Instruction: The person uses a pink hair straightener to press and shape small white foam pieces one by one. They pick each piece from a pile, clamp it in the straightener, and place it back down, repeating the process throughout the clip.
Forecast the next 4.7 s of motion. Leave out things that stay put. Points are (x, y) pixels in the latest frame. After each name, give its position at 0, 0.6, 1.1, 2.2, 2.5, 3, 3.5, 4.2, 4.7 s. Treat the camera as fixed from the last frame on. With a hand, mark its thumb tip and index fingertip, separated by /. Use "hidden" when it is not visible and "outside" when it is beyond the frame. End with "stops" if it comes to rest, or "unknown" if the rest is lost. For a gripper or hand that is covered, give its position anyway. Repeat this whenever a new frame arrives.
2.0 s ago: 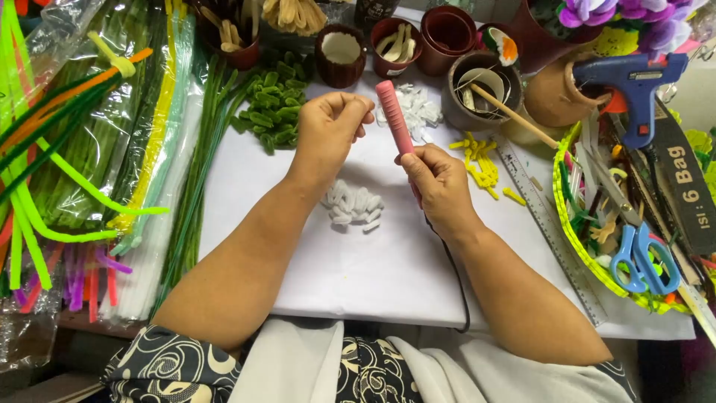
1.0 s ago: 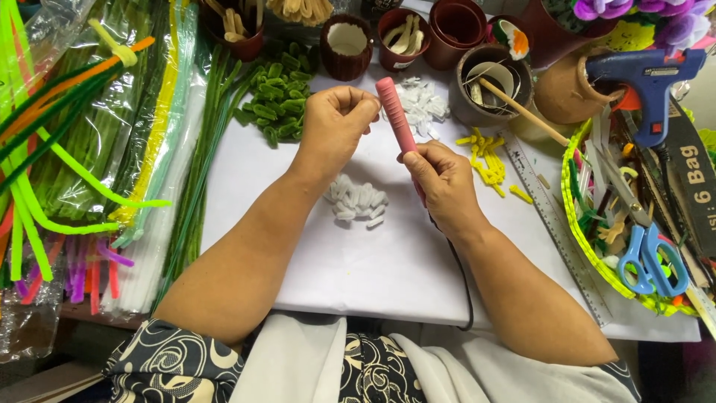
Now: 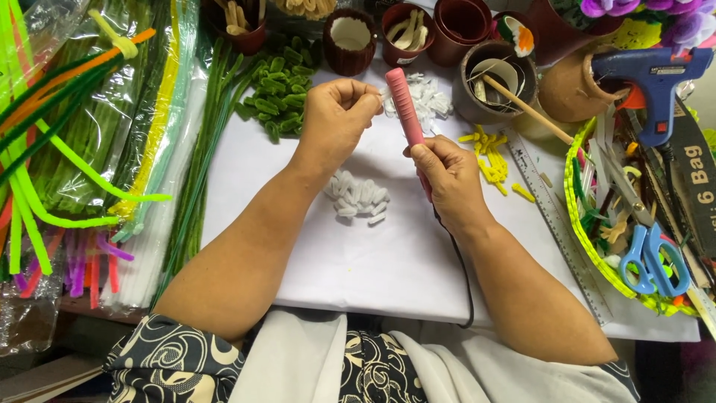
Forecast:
pink hair straightener: (413, 129) (413, 130) (418, 127) (411, 132) (411, 133) (424, 121) (458, 104) (452, 108) (449, 113)
left hand: (379, 102)/(385, 99) (375, 95)/(379, 102) (371, 99)/(377, 107) (383, 109)/(388, 112) (384, 110)/(389, 113) (378, 105)/(381, 113) (399, 79)/(404, 86) (398, 127)/(391, 133) (360, 170)/(360, 160)
right hand: (416, 146)/(406, 154) (415, 147)/(406, 158) (420, 142)/(409, 156) (413, 145)/(404, 152) (414, 147)/(404, 153) (425, 139)/(412, 154) (461, 120)/(438, 134) (456, 120)/(433, 136) (455, 120)/(432, 132)

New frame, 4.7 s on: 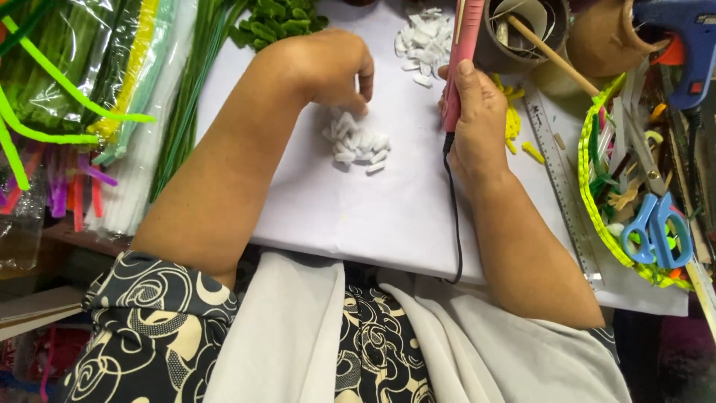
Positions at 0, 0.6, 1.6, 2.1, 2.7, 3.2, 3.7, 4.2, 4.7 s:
pink hair straightener: (461, 54) (449, 63) (440, 66) (441, 69) (434, 67) (430, 66) (436, 59) (436, 59) (425, 66)
small white foam piece: hidden (385, 92) (381, 82) (408, 89) (403, 81) (403, 84) (403, 84) (406, 84) (399, 46)
left hand: (360, 116)/(360, 105) (379, 90)/(387, 91) (376, 76)/(378, 56) (410, 88)/(398, 48) (395, 80)/(397, 32) (395, 80)/(398, 36) (400, 81)/(396, 93) (397, 89)/(398, 92) (389, 46)/(387, 58)
right hand: (467, 61)/(440, 77) (456, 68)/(431, 82) (446, 70)/(422, 85) (451, 76)/(416, 79) (445, 76)/(410, 81) (438, 77)/(408, 79) (445, 75)/(415, 79) (447, 76)/(419, 80) (430, 82)/(405, 91)

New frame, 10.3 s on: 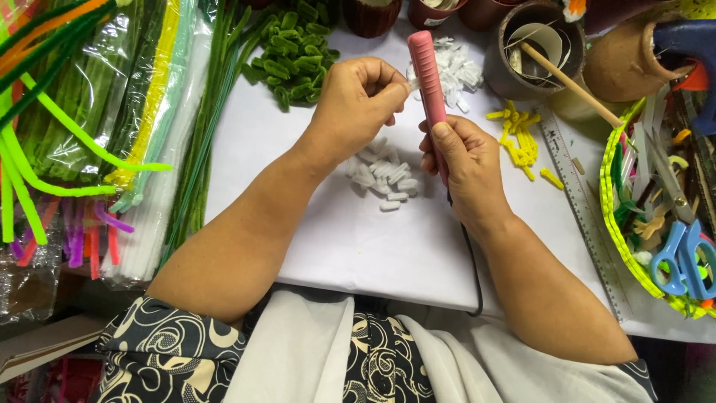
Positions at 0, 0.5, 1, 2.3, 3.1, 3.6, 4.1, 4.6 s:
pink hair straightener: (434, 105) (471, 91) (465, 91) (435, 107) (443, 105) (439, 106) stops
small white foam piece: hidden hidden (388, 139) (416, 77) (424, 87) (425, 85) (420, 82) (419, 84)
left hand: (404, 88)/(406, 97) (405, 72)/(409, 82) (387, 133)/(385, 134) (407, 66)/(400, 53) (417, 85)/(414, 91) (417, 88)/(421, 91) (419, 80)/(416, 94) (414, 83)/(413, 92)
right hand: (436, 125)/(421, 129) (477, 102)/(448, 109) (470, 107)/(444, 109) (443, 122)/(416, 127) (447, 121)/(427, 128) (444, 121)/(426, 124) (437, 125)/(420, 129) (439, 126)/(422, 129)

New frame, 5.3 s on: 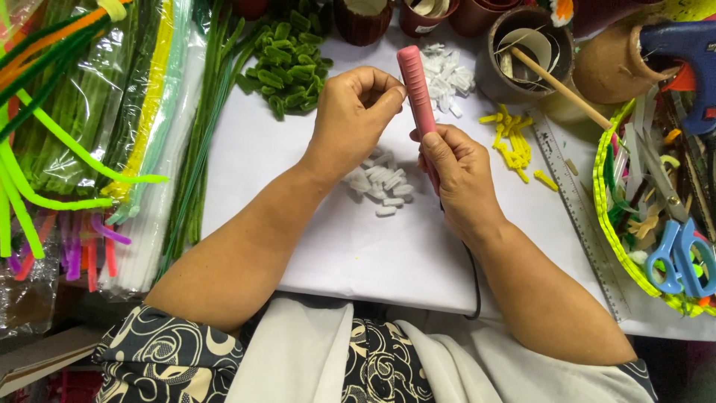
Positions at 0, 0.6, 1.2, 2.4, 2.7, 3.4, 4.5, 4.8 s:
pink hair straightener: (423, 116) (426, 115) (422, 116) (430, 115) (433, 114) (470, 96) (463, 98) (460, 99)
small white foam piece: hidden hidden hidden hidden hidden hidden (388, 163) (389, 132)
left hand: (402, 90)/(400, 102) (405, 91)/(404, 99) (401, 93)/(401, 99) (400, 92)/(402, 101) (398, 94)/(404, 101) (383, 92)/(389, 97) (381, 163)/(385, 155) (390, 135)/(388, 136)
right hand: (427, 134)/(411, 138) (429, 134)/(414, 136) (427, 134)/(411, 141) (434, 130)/(416, 138) (439, 128)/(418, 136) (476, 104)/(450, 113) (466, 110)/(442, 117) (465, 110)/(443, 119)

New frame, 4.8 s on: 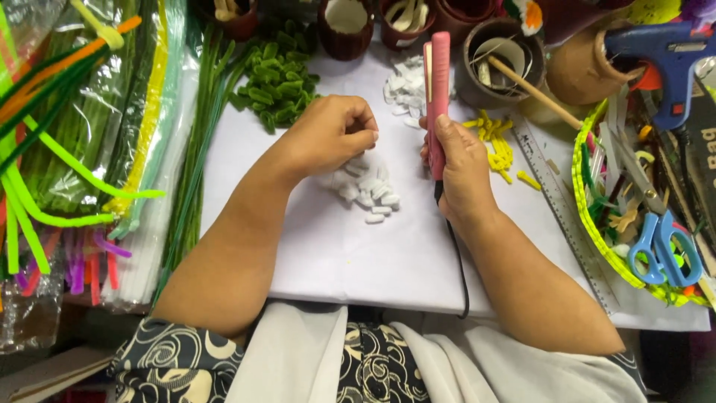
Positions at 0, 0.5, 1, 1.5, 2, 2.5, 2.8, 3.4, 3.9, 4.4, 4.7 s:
pink hair straightener: (437, 106) (435, 109) (436, 108) (441, 105) (438, 105) (432, 109) (434, 109) (411, 122) (408, 127) (407, 126) (413, 124)
small white foam piece: (373, 140) (385, 115) (403, 123) (403, 129) (403, 136) (399, 138) (399, 136) (388, 90) stops
left hand: (374, 143)/(371, 143) (378, 122)/(382, 105) (399, 132)/(398, 113) (394, 135)/(399, 110) (385, 131)/(396, 109) (390, 137)/(396, 112) (387, 137)/(396, 108) (375, 92)/(354, 44) (389, 99)/(364, 42) (389, 101)/(366, 45) (380, 94)/(375, 71)
right hand: (442, 117)/(423, 125) (442, 114)/(420, 120) (446, 121)/(417, 116) (452, 119)/(422, 115) (452, 120)/(417, 118) (447, 124)/(412, 120) (447, 125)/(414, 119) (414, 139)/(401, 143) (411, 139)/(400, 143) (412, 137)/(400, 143) (416, 136)/(405, 140)

